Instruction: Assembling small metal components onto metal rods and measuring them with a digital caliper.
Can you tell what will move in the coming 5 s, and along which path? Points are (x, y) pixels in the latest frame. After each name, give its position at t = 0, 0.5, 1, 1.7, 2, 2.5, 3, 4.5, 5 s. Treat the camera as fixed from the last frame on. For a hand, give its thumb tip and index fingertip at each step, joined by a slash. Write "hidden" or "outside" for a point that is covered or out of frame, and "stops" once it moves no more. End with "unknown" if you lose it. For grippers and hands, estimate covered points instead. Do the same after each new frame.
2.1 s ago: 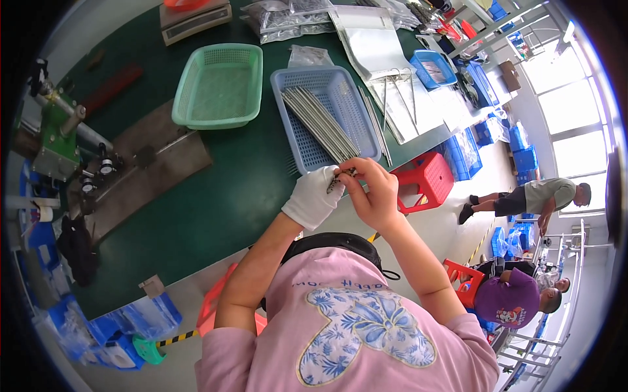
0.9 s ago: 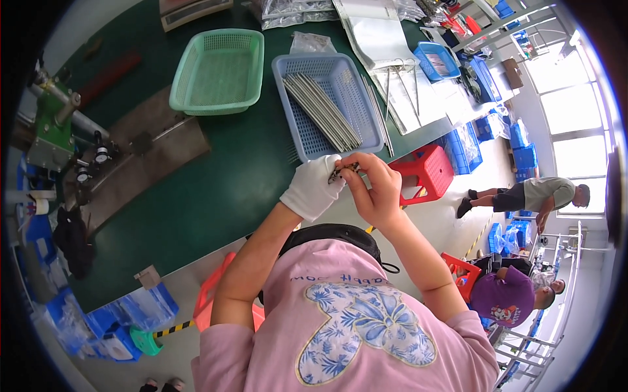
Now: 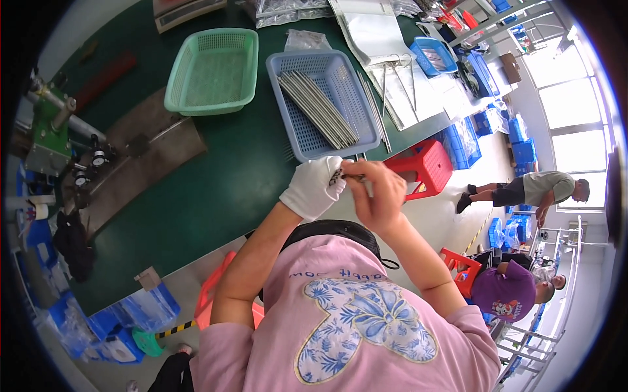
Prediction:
bundle of metal rods: (335, 177) (332, 174) (330, 176) (243, 84) (221, 78) (234, 83) stops
bundle of metal rods: hidden hidden hidden hidden hidden hidden hidden (281, 171) (301, 172)
small metal component: (355, 177) (353, 167) (341, 175) (411, 229) (393, 245) (382, 239) (388, 261) (380, 186) (319, 150)
left hand: (343, 177)/(340, 171) (343, 174)/(338, 166) (340, 177)/(338, 170) (261, 86)/(244, 83) (226, 109)/(222, 108) (303, 117)/(314, 111) (315, 139)/(321, 137) (298, 150)/(290, 171) (314, 162)/(307, 162)
right hand: (347, 176)/(352, 167) (346, 169)/(347, 160) (332, 180)/(337, 169) (412, 228)/(415, 224) (391, 242)/(396, 239) (382, 239)/(386, 236) (387, 260)/(389, 258) (376, 191)/(380, 182) (312, 158)/(313, 143)

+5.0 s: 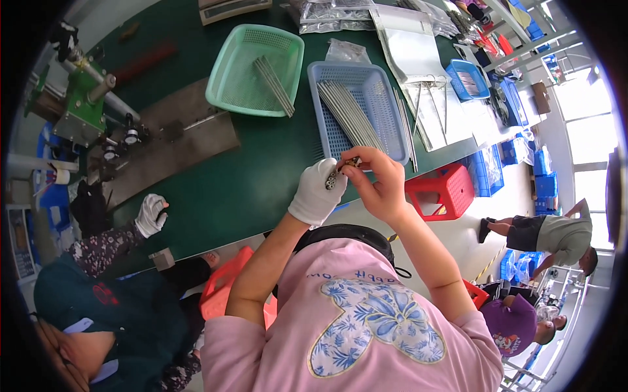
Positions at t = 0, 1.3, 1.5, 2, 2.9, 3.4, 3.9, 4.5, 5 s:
bundle of metal rods: (331, 180) (324, 182) (323, 182) (310, 179) (324, 179) (334, 178) (339, 179) (340, 172) (339, 171)
small metal component: (351, 162) hidden hidden hidden (356, 165) (354, 162) (355, 176) (352, 158) (356, 156)
single metal rod: hidden hidden (346, 170) (417, 161) (406, 175) stops
left hand: (344, 172)/(337, 172) (349, 176)/(334, 177) (346, 175)/(330, 177) (315, 157)/(308, 172) (338, 172)/(334, 170) (346, 173)/(347, 166) (349, 172)/(343, 170) (352, 168)/(346, 164) (351, 166)/(344, 166)
right hand: (344, 168)/(347, 154) (345, 174)/(357, 178) (375, 170)/(384, 174) (443, 201)/(435, 202) (354, 172)/(355, 155) (350, 170)/(349, 156) (352, 175)/(351, 164) (350, 162)/(346, 150) (357, 160)/(354, 150)

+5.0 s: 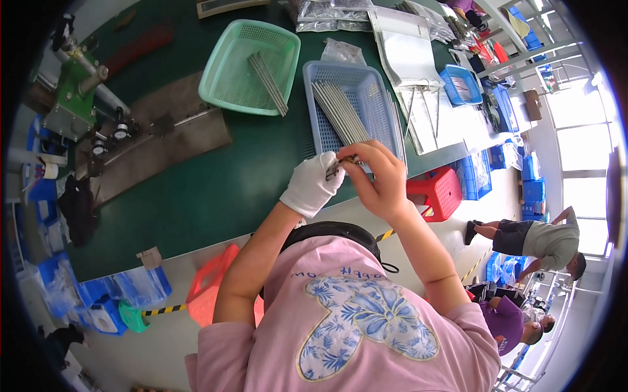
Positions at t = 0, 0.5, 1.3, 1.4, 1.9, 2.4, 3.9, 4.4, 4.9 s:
bundle of metal rods: (331, 172) (319, 179) (293, 180) (293, 180) (302, 174) (318, 174) hidden (319, 171) (325, 174)
small metal component: (350, 160) hidden hidden hidden hidden (340, 173) hidden (341, 165) (340, 171)
single metal rod: hidden hidden (383, 161) (379, 161) (389, 173) hidden (399, 175) (399, 175) hidden
left hand: (343, 168)/(336, 168) (332, 176)/(330, 170) (292, 156)/(294, 165) (290, 156)/(294, 162) (316, 164)/(317, 170) (325, 174)/(329, 171) (463, 201)/(468, 198) (334, 168)/(331, 164) (335, 172)/(332, 170)
right hand: (351, 164)/(348, 153) (341, 178)/(338, 172) (399, 207)/(396, 205) (392, 204)/(389, 201) (407, 183)/(399, 183) (337, 181)/(337, 166) (264, 175)/(275, 169) (333, 172)/(333, 164) (332, 175)/(331, 169)

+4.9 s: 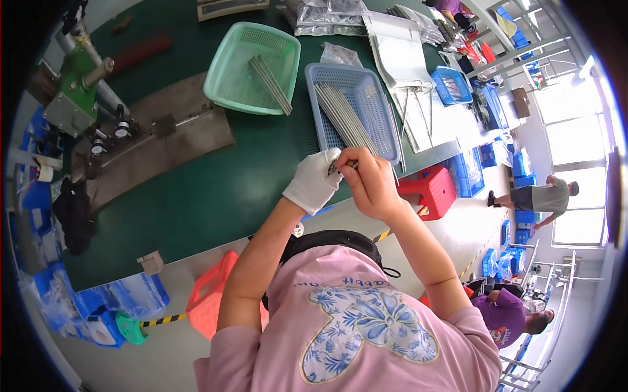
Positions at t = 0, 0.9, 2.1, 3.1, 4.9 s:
bundle of metal rods: (333, 170) (338, 170) (341, 172) (342, 171) (313, 182)
small metal component: (352, 164) (361, 159) (360, 159) (369, 154) hidden
left hand: (343, 168)/(339, 166) (348, 166)/(342, 166) (351, 167)/(344, 166) (355, 165)/(345, 169) (311, 175)/(314, 156)
right hand: (344, 168)/(343, 162) (352, 161)/(350, 157) (350, 163)/(351, 157) (357, 159)/(358, 152) (309, 181)/(317, 177)

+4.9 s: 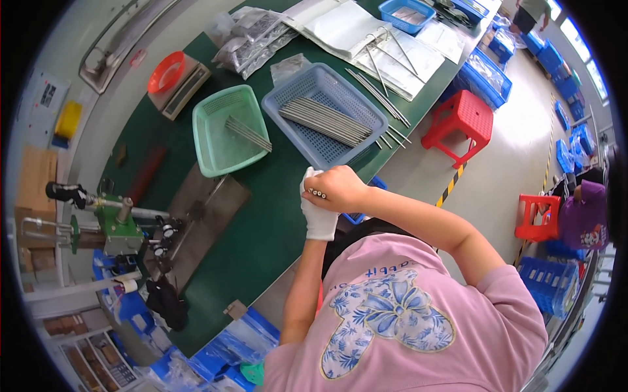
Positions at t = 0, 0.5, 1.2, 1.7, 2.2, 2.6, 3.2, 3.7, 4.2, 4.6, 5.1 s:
bundle of metal rods: (317, 193) (322, 188) (334, 177) (335, 171) (335, 166) (338, 163) (344, 168) (338, 171) (343, 170) (342, 174) (334, 176)
small metal component: hidden (335, 165) (330, 161) (327, 159) (329, 153) (332, 149) (339, 156) (334, 159) (338, 158) (335, 166) (341, 145)
left hand: (316, 188)/(309, 171) (325, 174)/(330, 175) (338, 169)/(333, 171) (340, 163)/(334, 163) (339, 157)/(334, 161) (341, 157)/(335, 159) (346, 161)/(340, 162) (342, 165)/(335, 171) (345, 166)/(339, 167) (348, 166)/(340, 168) (345, 171)/(334, 172)
right hand: (308, 197)/(315, 189) (337, 165)/(329, 159) (325, 166)/(323, 163) (320, 169)/(320, 164) (324, 157)/(323, 153) (326, 154)/(325, 153) (331, 161)/(330, 158) (326, 168)/(325, 165) (330, 164)/(329, 163) (329, 171)/(329, 169) (332, 154)/(331, 152)

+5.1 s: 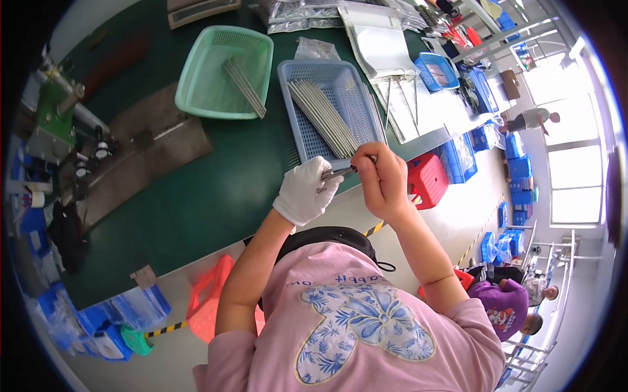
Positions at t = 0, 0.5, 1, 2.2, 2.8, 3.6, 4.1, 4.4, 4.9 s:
bundle of metal rods: (325, 178) (322, 190) (303, 196) (302, 174) (318, 178) (331, 171) (313, 180) (317, 186) (279, 166)
small metal component: (371, 159) hidden hidden hidden (337, 174) (341, 168) hidden hidden hidden
single metal rod: (341, 172) (471, 166) (404, 187) hidden hidden hidden hidden (386, 134) (386, 134)
left hand: (338, 178)/(326, 174) (340, 182)/(326, 183) (322, 191)/(308, 191) (309, 158)/(306, 169) (328, 175)/(322, 174) (340, 167)/(332, 166) (327, 168)/(313, 180) (335, 186)/(315, 188) (279, 141)/(269, 161)
right hand: (356, 161)/(356, 159) (409, 169)/(411, 170) (358, 189)/(365, 194) (382, 175)/(383, 164) (334, 181)/(333, 166) (342, 171)/(338, 159) (364, 179)/(366, 173) (341, 202)/(349, 206) (444, 229)/(436, 231)

